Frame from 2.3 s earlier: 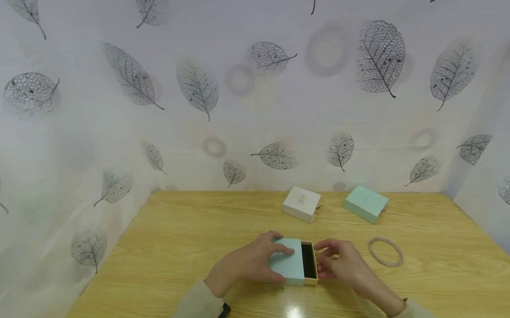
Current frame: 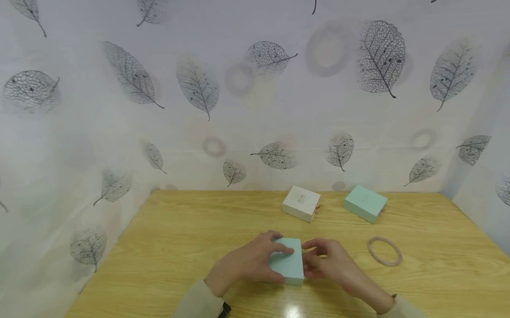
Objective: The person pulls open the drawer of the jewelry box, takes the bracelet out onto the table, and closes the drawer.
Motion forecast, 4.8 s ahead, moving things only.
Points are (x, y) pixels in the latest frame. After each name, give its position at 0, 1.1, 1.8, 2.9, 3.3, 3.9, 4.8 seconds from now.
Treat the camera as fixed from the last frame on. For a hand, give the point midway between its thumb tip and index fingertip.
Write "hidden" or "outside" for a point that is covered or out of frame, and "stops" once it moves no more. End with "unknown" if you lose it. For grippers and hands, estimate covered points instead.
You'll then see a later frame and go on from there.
light teal jewelry box with drawer: (286, 261) (303, 259) (324, 259) (339, 256) (345, 255) (349, 253) (351, 250)
left hand: (290, 268) (306, 267) (327, 266) (346, 262) (353, 261) (358, 259) (361, 257)
right hand: (303, 255) (356, 254) (385, 254) (399, 256) (399, 257) stops

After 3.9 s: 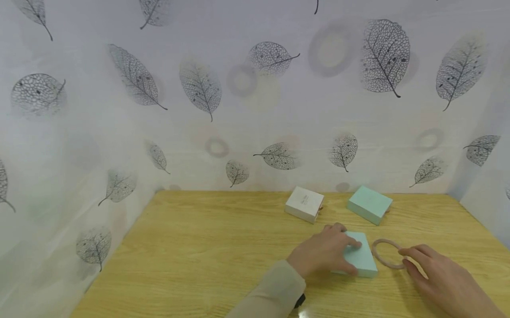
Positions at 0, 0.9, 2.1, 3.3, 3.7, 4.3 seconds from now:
light teal jewelry box with drawer: (370, 204) (370, 204) (370, 204) (350, 205) (345, 206) (344, 211)
left hand: (362, 261) (365, 259) (366, 240) (355, 217) (357, 207) (350, 215)
right hand: (405, 261) (404, 263) (411, 266) (411, 268) stops

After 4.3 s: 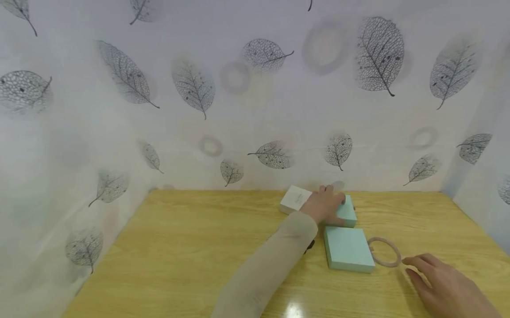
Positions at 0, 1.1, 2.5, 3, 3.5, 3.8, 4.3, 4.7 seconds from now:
light teal jewelry box with drawer: (339, 210) (330, 200) (284, 233) (269, 245) (256, 251) (255, 256) (250, 257) (249, 257)
left hand: (345, 214) (331, 200) (289, 236) (274, 248) (263, 256) (261, 261) (256, 264) (255, 264)
right hand: (407, 270) (407, 270) (401, 271) (400, 274) (384, 272) (366, 266) (347, 265) (359, 269)

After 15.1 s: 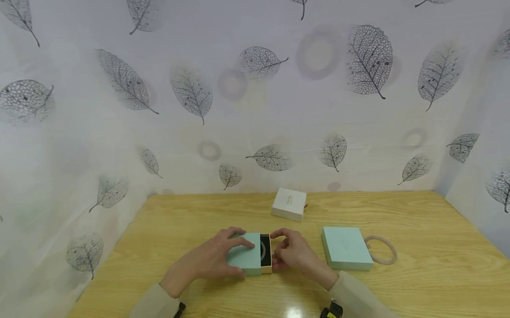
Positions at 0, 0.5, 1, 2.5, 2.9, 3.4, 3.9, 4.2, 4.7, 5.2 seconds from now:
right hand: (273, 246) (273, 246) (274, 247) (280, 247) (282, 247) (285, 247) (287, 247) (288, 247) stops

